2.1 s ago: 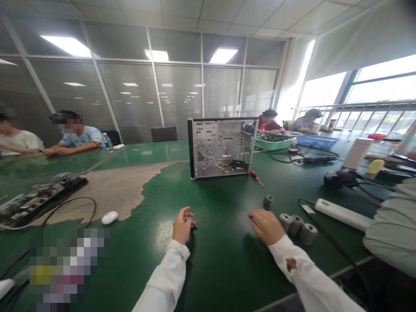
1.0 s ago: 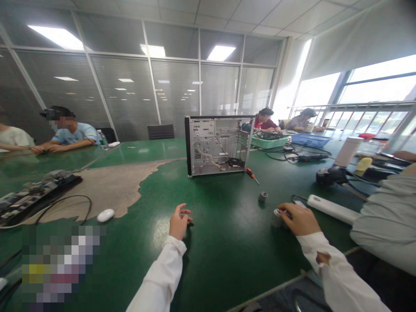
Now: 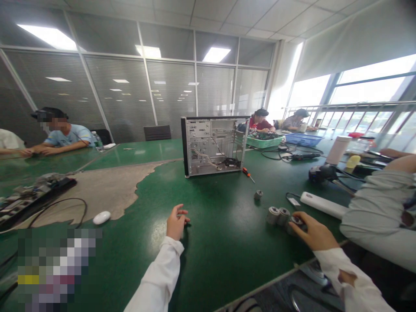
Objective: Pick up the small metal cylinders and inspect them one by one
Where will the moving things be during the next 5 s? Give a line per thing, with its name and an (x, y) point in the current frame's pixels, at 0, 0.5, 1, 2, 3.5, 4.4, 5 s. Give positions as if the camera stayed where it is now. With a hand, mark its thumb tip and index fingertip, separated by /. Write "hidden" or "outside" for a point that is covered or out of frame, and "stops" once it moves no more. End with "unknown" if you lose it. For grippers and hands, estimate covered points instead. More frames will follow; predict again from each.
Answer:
grey metal cylinder: (296, 225) (251, 230) (199, 219) (197, 208) (188, 206) (184, 210) (188, 208)
left hand: (183, 217)/(183, 206) (183, 218)/(183, 206) (194, 224)/(193, 204) (198, 214)/(199, 203) (182, 204)/(191, 205) (178, 204)/(193, 205) (186, 206)/(188, 203)
right hand: (292, 224)/(292, 217) (250, 233)/(245, 223) (214, 230)/(205, 211) (205, 212)/(199, 202) (200, 208)/(198, 203) stops

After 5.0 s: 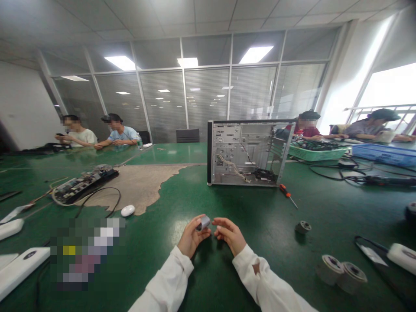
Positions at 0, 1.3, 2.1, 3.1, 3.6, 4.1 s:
grey metal cylinder: (203, 223) (208, 230) (212, 230) (219, 222) stops
left hand: (201, 220)/(205, 216) (208, 241)/(209, 214) (211, 233)/(207, 214) (216, 234)/(214, 219) (215, 234)/(214, 219) (212, 230)/(211, 219)
right hand: (218, 228)/(215, 221) (214, 247)/(210, 219) (212, 241)/(214, 221) (228, 216)/(219, 221) (228, 216)/(223, 220) (225, 218)/(220, 222)

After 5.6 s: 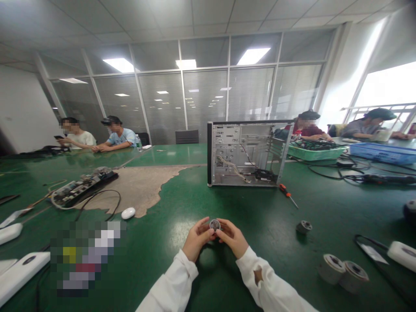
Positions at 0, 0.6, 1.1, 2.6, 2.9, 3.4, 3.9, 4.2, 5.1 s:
grey metal cylinder: (214, 226) (207, 222) (209, 229) (216, 235) (208, 229) (205, 229) (206, 228) (207, 231) (217, 245)
small dark metal piece: hidden hidden hidden (223, 223) (224, 227) (224, 233) stops
left hand: (213, 230)/(210, 219) (206, 224)/(203, 216) (210, 240)/(216, 221) (219, 244)/(215, 219) (211, 236)/(206, 216) (203, 239)/(203, 216) (200, 237)/(203, 218) (201, 236)/(205, 219) (208, 246)/(213, 227)
right hand: (217, 232)/(216, 222) (223, 224)/(221, 218) (216, 235)/(215, 226) (226, 224)/(223, 224) (225, 232)/(222, 233) (235, 233)/(229, 230) (235, 233)/(228, 230) (235, 233)/(228, 230) (225, 242)/(213, 232)

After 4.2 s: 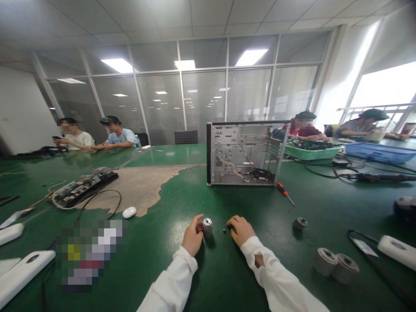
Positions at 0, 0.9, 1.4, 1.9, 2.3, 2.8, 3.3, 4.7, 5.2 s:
grey metal cylinder: (207, 228) (217, 241) (262, 261) (337, 270) stops
left hand: (202, 233)/(205, 217) (209, 243)/(212, 224) (210, 244)/(215, 227) (207, 246)/(211, 230) (202, 240)/(205, 229) (198, 242)/(203, 235) (197, 243)/(202, 237) (195, 251)/(200, 245) (195, 252)/(200, 248)
right hand: (234, 230)/(227, 227) (224, 238)/(213, 228) (259, 265)/(255, 248) (348, 295)/(366, 275) (249, 259)/(239, 237) (244, 247)/(237, 242) (347, 272)/(345, 265) (318, 255)/(308, 245) unknown

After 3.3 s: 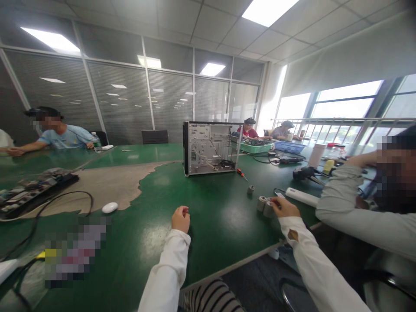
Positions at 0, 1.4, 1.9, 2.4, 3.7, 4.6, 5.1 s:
grey metal cylinder: (261, 204) hidden hidden (238, 208) (199, 214) stops
left hand: (186, 215)/(189, 210) (185, 220)/(189, 215) (186, 221)/(190, 217) (185, 222)/(190, 219) (200, 219)/(198, 205) (201, 213)/(196, 210) (195, 210)/(197, 212)
right hand: (272, 203)/(272, 201) (261, 203)/(256, 199) unknown

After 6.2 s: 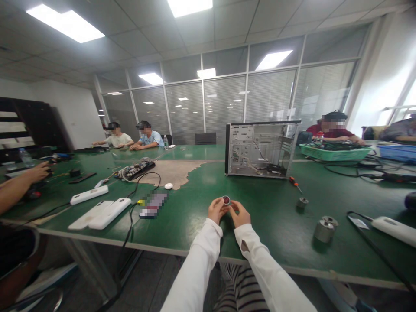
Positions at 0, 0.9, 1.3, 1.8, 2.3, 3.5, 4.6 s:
grey metal cylinder: (226, 202) (223, 202) (229, 204) (226, 203) (225, 202) (226, 204) (232, 209)
left hand: (223, 200)/(223, 199) (229, 208)/(218, 193) (229, 211)/(228, 194) (232, 208)/(221, 194) (221, 198)/(224, 202) (231, 210)/(223, 195) (238, 218)/(235, 206)

